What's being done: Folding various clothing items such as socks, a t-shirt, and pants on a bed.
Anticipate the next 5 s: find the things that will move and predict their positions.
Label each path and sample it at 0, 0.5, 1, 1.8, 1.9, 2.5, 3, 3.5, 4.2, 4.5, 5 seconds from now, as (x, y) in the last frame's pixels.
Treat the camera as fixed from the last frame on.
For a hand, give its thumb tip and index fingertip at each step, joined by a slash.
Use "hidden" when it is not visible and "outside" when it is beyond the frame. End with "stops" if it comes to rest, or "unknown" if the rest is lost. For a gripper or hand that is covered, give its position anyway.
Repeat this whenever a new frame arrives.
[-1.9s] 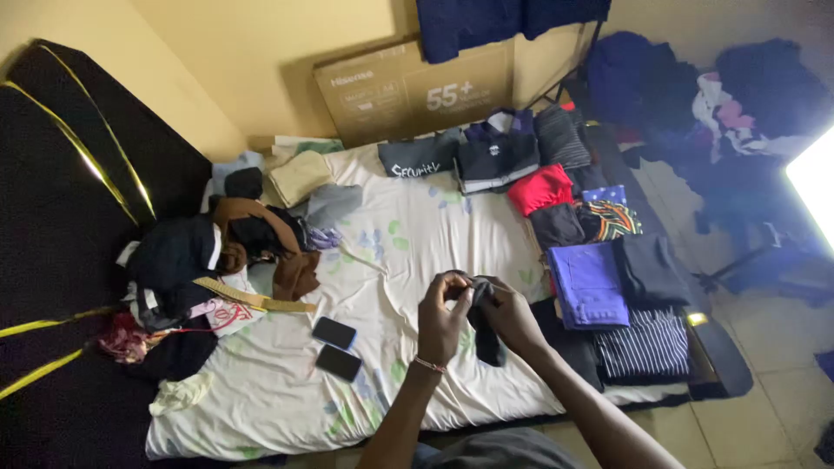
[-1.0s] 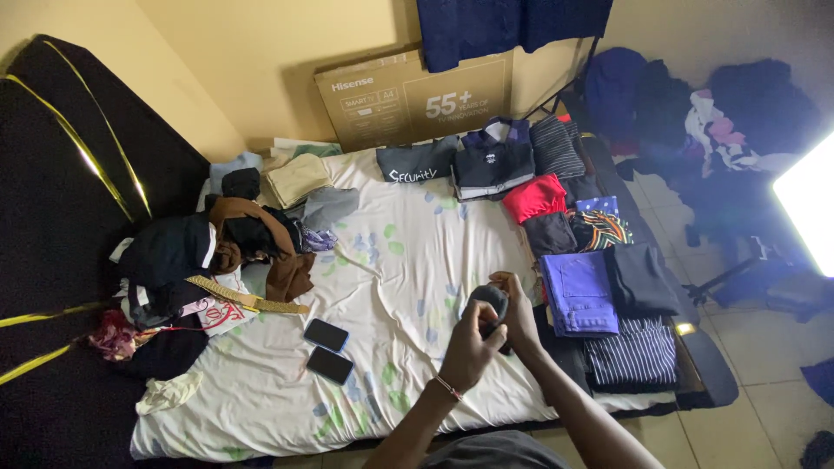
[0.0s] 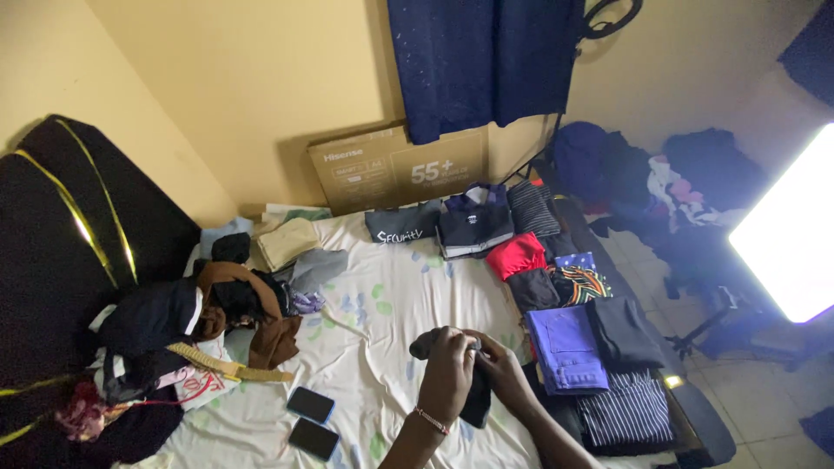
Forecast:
dark grey pair of socks: (469, 370) (487, 355) (477, 381) (463, 359) (484, 359) (463, 335) (467, 319) (472, 313) (468, 322) (480, 321) (480, 332)
left hand: (473, 349)/(472, 344) (505, 372)/(505, 360) (469, 344)/(462, 342) (502, 363)/(494, 354) (493, 355)/(484, 343) (451, 310)/(448, 304) (503, 346)/(503, 332) (473, 316)/(464, 295) (464, 324)/(456, 305) (480, 326)/(473, 313) (475, 319)/(469, 303)
right hand: (469, 352)/(463, 336) (477, 359)/(480, 335) (473, 351)/(459, 343) (479, 353)/(469, 336) (477, 352)/(465, 334) (459, 319)/(451, 311) (486, 310)/(477, 315) (486, 319)/(475, 318) (483, 318)/(479, 316) (492, 325)/(487, 310) (473, 321)/(475, 313)

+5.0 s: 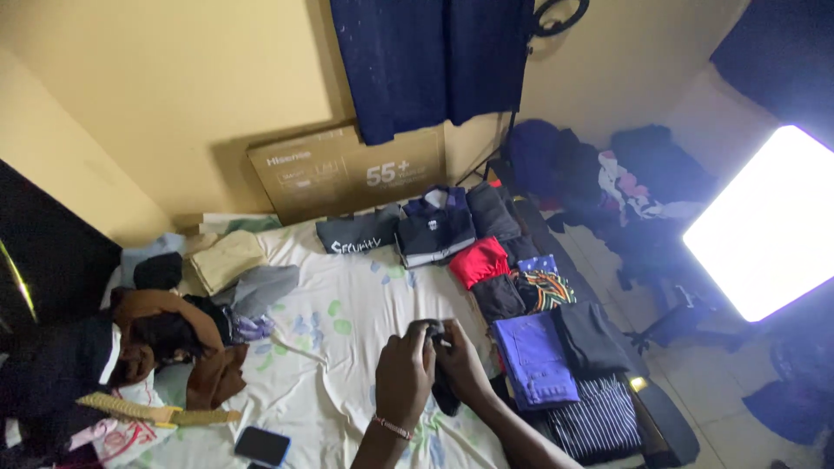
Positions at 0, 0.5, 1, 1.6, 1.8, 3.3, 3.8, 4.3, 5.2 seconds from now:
dark grey pair of socks: (438, 354) (420, 352) (430, 349) (446, 349) (434, 349) (421, 329) (440, 335) (403, 328) (407, 353)
left hand: (431, 342)/(425, 324) (434, 339)/(431, 330) (425, 339)/(421, 320) (444, 354)/(440, 340) (437, 354)/(431, 337) (459, 366)/(451, 361) (416, 334)/(416, 327) (361, 313)/(364, 306) (390, 351)/(379, 339)
right hand: (430, 341)/(432, 332) (426, 351)/(423, 341) (433, 349)/(426, 343) (439, 345)/(432, 334) (443, 342)/(430, 341) (432, 336)/(431, 327) (432, 335)/(428, 327) (428, 345)/(416, 344) (421, 354)/(413, 328)

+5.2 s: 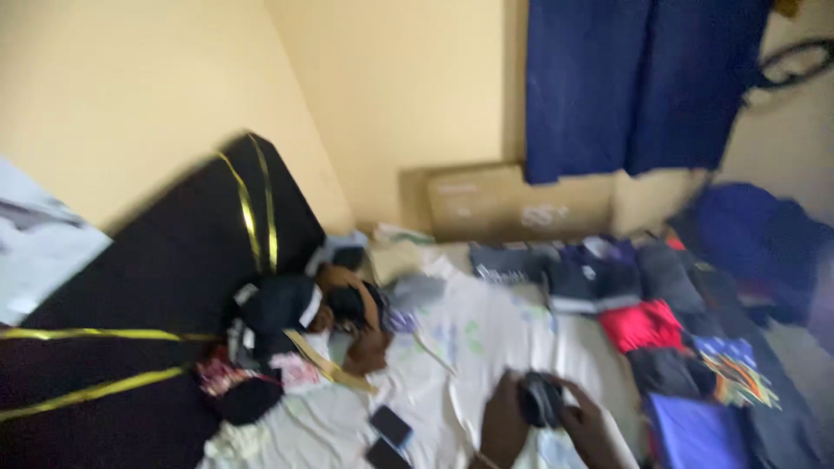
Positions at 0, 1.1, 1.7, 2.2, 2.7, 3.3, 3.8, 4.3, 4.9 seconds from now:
dark grey pair of socks: (541, 399) (541, 382) (540, 368) (498, 373) (554, 379) (452, 463) (510, 461) (617, 445) (676, 455)
right hand: (555, 406)/(550, 375) (552, 394)/(544, 380) (556, 385)/(557, 367) (513, 404)/(516, 404) (574, 378)/(552, 352) (479, 438)/(467, 435) (523, 461)/(526, 454) (631, 454)/(621, 446) (684, 462)/(669, 435)

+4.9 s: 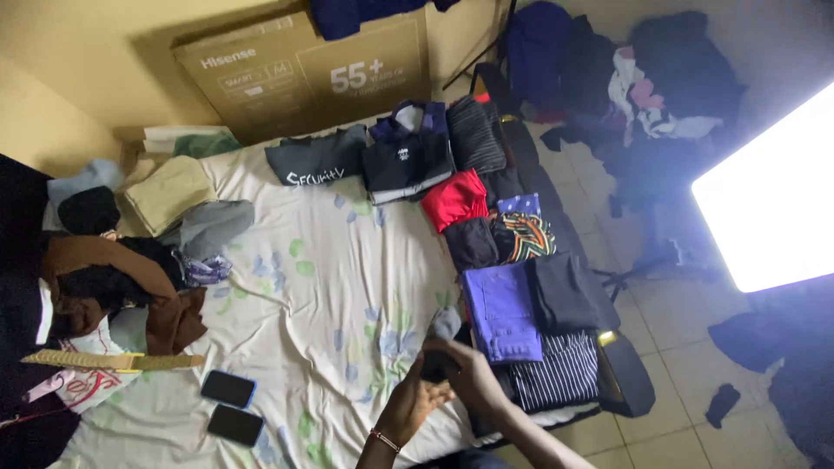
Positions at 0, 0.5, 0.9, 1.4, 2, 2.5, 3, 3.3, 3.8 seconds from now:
dark grey pair of socks: (440, 349) (448, 343) (495, 320) hidden hidden hidden hidden hidden hidden
left hand: (421, 356)/(440, 360) (453, 337)/(465, 338) (449, 370)/(444, 360) (426, 377)/(429, 376) (377, 396)/(382, 398) (288, 445)/(301, 440) (227, 415)/(237, 412) (164, 347)/(179, 344) (160, 330)/(165, 330)
right hand: (440, 363)/(430, 344) (463, 373)/(459, 346) (497, 313)/(496, 308) (473, 270)/(472, 261) (446, 364)/(440, 365) (329, 387)/(330, 385) (272, 384)/(276, 384) (272, 347)/(273, 351) (186, 305)/(192, 309)

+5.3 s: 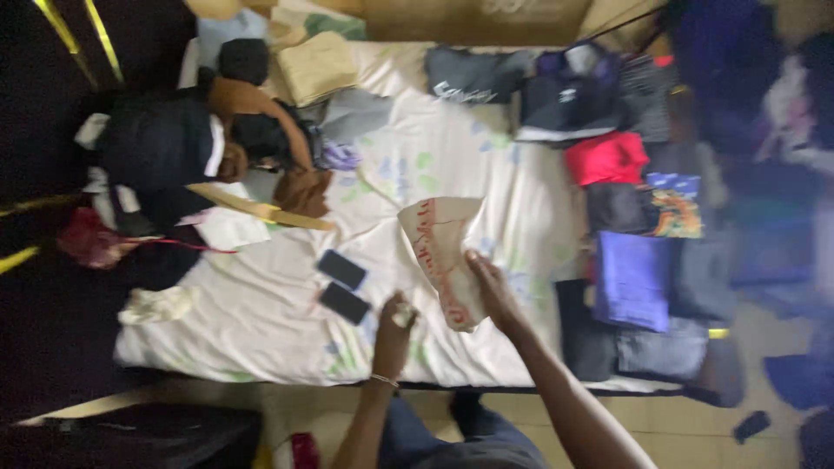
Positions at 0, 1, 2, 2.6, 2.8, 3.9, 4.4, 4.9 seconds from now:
white t-shirt with red print: (443, 255) outside (541, 386) (538, 404) (549, 387) (556, 425) (582, 439) (576, 402)
left hand: (429, 311)/(432, 316) (532, 284)/(549, 300) (402, 236)/(422, 228) (480, 293)/(472, 292) (458, 294)/(455, 284) (506, 334)/(502, 301) (492, 289)/(506, 286) (474, 272)/(505, 253)
right hand: (471, 263)/(462, 258) (580, 308)/(572, 295) (605, 276)/(599, 266) (495, 268)/(483, 260) (498, 287)/(487, 275) (517, 292)/(509, 285) (534, 328)/(527, 310) (517, 317)/(507, 312)

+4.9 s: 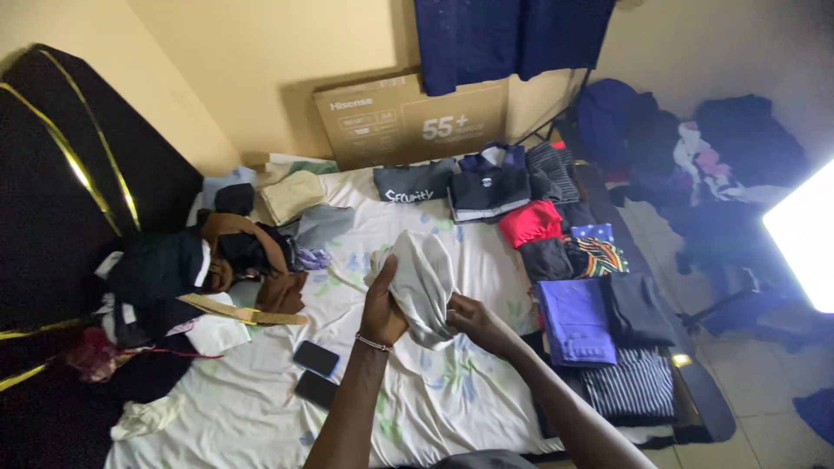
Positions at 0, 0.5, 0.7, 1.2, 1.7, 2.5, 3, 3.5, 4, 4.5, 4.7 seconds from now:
white t-shirt with red print: (420, 287) (423, 302) (436, 302) (460, 312) (465, 303) (447, 317) (468, 313) (496, 308) (458, 306) (483, 316) (491, 304)
left hand: (388, 260)/(414, 250) (364, 268)/(388, 257) (387, 313)/(387, 316) (435, 287)/(435, 277) (419, 262)/(429, 260) (418, 290)/(415, 285) (451, 308)/(454, 273) (437, 272)/(447, 279) (402, 255)/(427, 267) (486, 333)/(463, 292) (479, 302)/(466, 308)
right hand: (447, 313)/(444, 316) (458, 280)/(452, 286) (503, 244)/(488, 245) (472, 256)/(459, 251) (496, 261)/(505, 253) (492, 258)/(478, 258) (513, 248)/(494, 247) (559, 214)/(542, 208) (469, 293)/(472, 275) (485, 241)/(489, 235) (500, 232)/(504, 227)

